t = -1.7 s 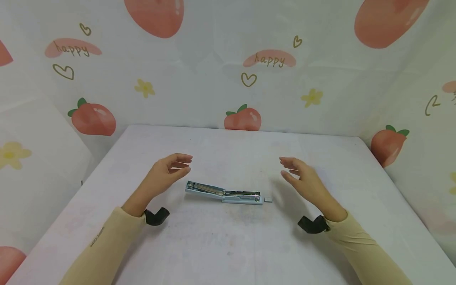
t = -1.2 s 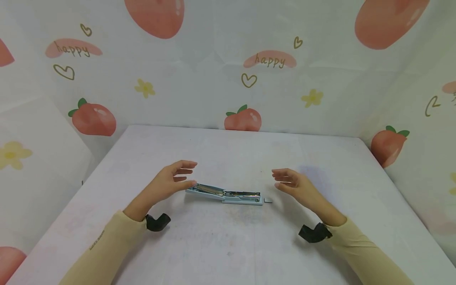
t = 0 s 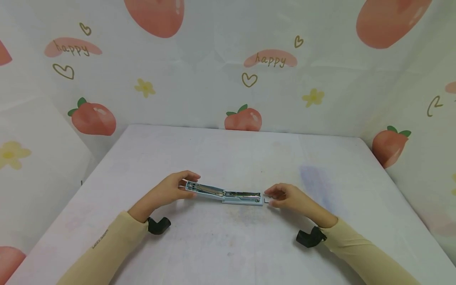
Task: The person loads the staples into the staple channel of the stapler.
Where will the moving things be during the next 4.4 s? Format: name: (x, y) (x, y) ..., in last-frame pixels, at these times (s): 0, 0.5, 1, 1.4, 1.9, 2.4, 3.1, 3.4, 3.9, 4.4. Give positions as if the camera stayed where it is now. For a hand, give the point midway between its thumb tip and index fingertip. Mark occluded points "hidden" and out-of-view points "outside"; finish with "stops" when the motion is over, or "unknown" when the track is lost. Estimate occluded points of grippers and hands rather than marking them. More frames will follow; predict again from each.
small silver strip of staples: (269, 200) (269, 200) (269, 200) (268, 200) (268, 200) (269, 200) (269, 193) (268, 190) (266, 186) (261, 185)
right hand: (266, 201) (266, 203) (266, 203) (266, 203) (266, 203) (266, 203) (269, 196) (267, 192) (264, 189) (258, 187)

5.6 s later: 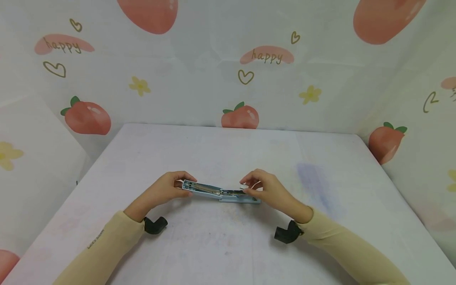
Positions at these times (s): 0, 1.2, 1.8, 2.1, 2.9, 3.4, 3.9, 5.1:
small silver strip of staples: (244, 187) (237, 189) (236, 192) stops
right hand: (240, 189) (233, 192) (231, 194) stops

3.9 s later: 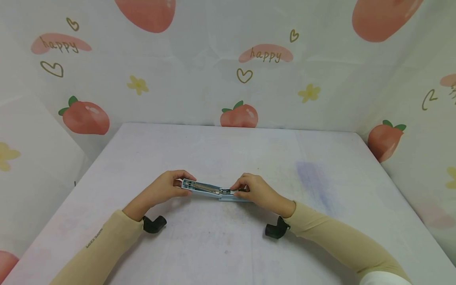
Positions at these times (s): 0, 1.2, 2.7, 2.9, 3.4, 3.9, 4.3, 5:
left hand: (190, 189) (190, 189) (190, 189) (190, 189) (190, 189) (192, 187) (199, 181) (213, 182)
right hand: (230, 195) (231, 195) (248, 197) stops

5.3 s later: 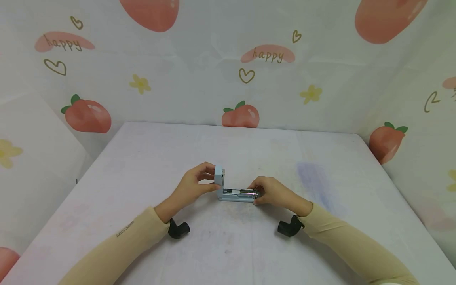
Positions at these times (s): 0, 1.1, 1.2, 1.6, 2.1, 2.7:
light blue stapler: (230, 192) (234, 191) (238, 191) stops
left hand: (217, 181) (228, 181) (229, 183) (232, 186) stops

